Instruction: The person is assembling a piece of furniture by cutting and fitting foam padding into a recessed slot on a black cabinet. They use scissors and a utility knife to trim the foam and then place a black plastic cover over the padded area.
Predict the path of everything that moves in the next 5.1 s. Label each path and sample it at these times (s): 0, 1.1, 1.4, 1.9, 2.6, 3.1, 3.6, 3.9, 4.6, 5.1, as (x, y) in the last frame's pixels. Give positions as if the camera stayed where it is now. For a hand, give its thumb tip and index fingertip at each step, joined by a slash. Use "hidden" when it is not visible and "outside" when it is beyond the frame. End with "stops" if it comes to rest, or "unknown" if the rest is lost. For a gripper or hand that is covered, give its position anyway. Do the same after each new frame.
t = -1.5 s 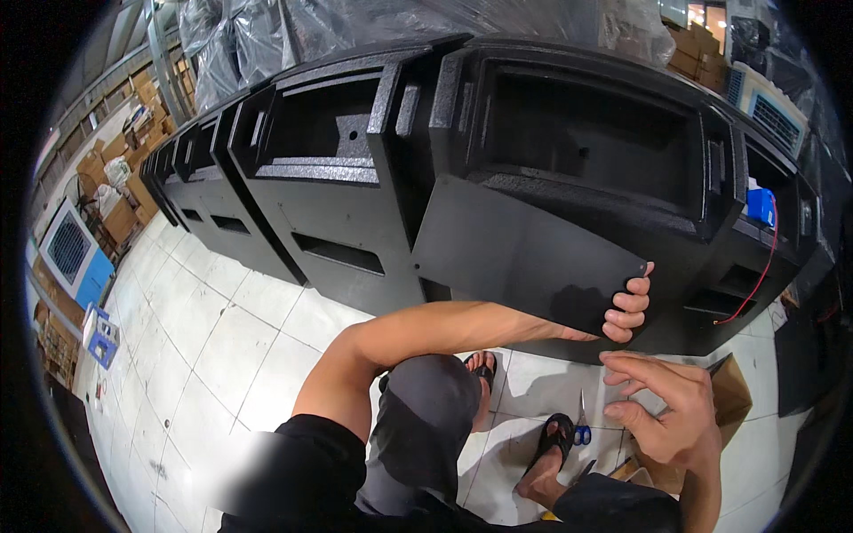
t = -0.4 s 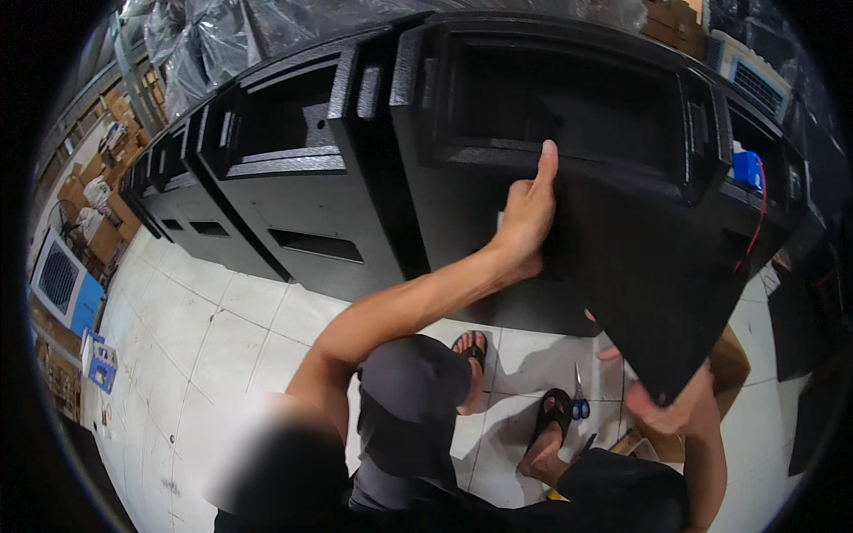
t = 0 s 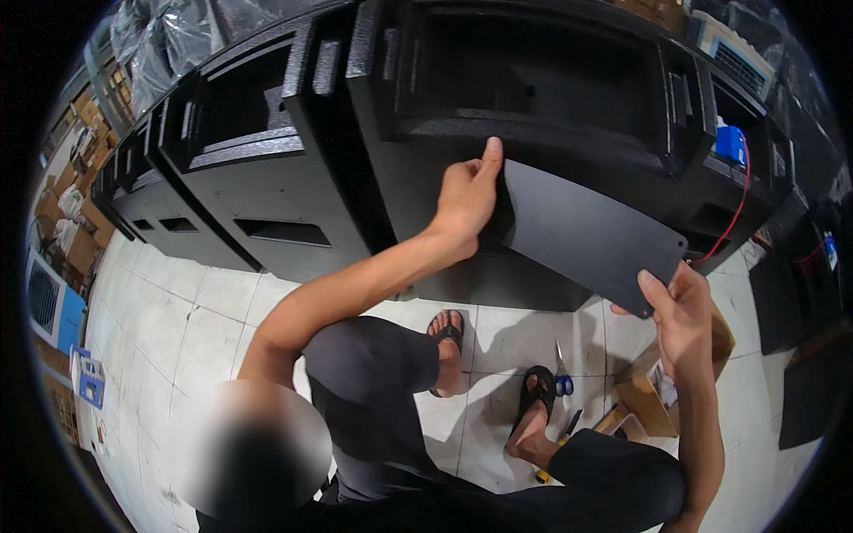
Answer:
black rectangular cover plate: (593, 236) (635, 211) (601, 213) (630, 276) (625, 231) (629, 227) (643, 193) (640, 190) (630, 202) (599, 269)
left hand: (497, 143)/(507, 179) (588, 267)/(594, 240) (595, 263)/(594, 263) (563, 298)/(565, 281) (572, 224)/(556, 204) (578, 219)/(559, 207) (590, 177)/(560, 174) (591, 177)/(558, 169) (570, 183)/(544, 125) (585, 208)/(580, 171)
right hand: (645, 276)/(632, 257) (709, 249)/(682, 228) (668, 260)/(733, 194) (637, 282)/(692, 203) (676, 253)/(692, 265) (666, 252)/(706, 236) (682, 215)/(722, 216) (677, 214)/(720, 217) (686, 244)/(717, 243) (633, 333)/(655, 300)

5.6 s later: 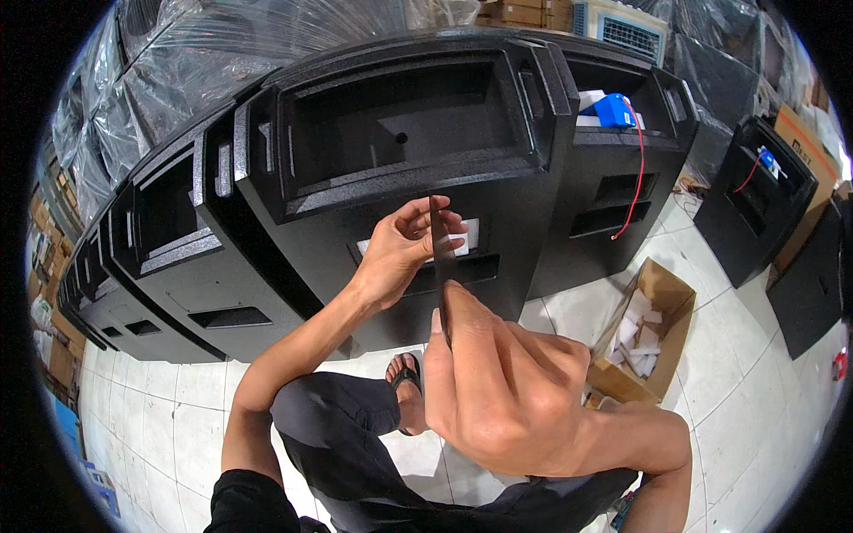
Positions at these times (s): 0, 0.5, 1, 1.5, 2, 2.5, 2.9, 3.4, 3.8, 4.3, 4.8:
black rectangular cover plate: (441, 266) (463, 267) (504, 242) (507, 237) (508, 234) (510, 203) (525, 138) (489, 171) (391, 269) (409, 270) (409, 267)
left hand: (444, 229)/(448, 203) (440, 234)/(440, 210) (424, 207)/(419, 200) (411, 199)/(418, 196) (448, 234)/(442, 208) (466, 215)/(451, 206) (474, 147)/(456, 151) (417, 158)/(411, 165) (342, 142)/(375, 188) (373, 153)/(396, 193) (372, 157)/(397, 194)
right hand: (448, 333)/(460, 301) (477, 300)/(493, 277) (594, 214)/(584, 217) (595, 210)/(587, 217) (600, 203)/(600, 225) (536, 208)/(629, 159) (550, 141)/(640, 136) (561, 173)/(606, 141) (407, 373)/(396, 291) (404, 370)/(405, 311) (400, 364)/(416, 318)

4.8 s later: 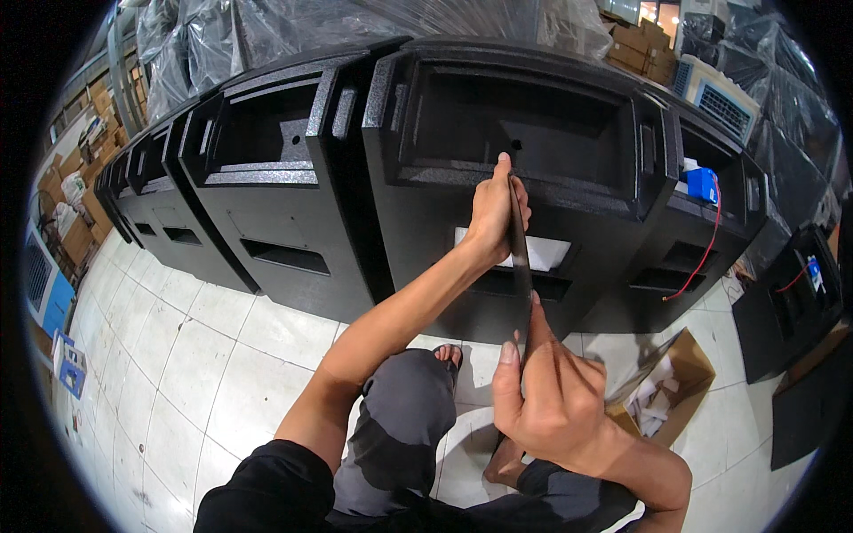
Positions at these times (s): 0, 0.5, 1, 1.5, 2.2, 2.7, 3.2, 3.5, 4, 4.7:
black rectangular cover plate: (521, 266) (602, 247) (610, 251) (615, 240) (605, 245) (603, 269) (602, 282) (602, 283) (595, 286) (528, 289)
left hand: (501, 154)/(514, 196) (555, 199)/(543, 194) (556, 225)/(554, 208) (577, 234)/(578, 227) (572, 241)/(566, 227) (563, 241)/(567, 229) (574, 263)/(581, 245) (576, 266)/(587, 249) (528, 214)/(544, 227) (510, 189)/(524, 232)
right hand: (508, 352)/(535, 314) (659, 271)/(660, 262) (672, 272)/(670, 262) (629, 292)/(696, 254) (646, 284)/(674, 260) (675, 280)/(669, 281) (663, 275)/(669, 291) (662, 268)/(666, 281) (633, 316)/(641, 313) (513, 357)/(554, 295)

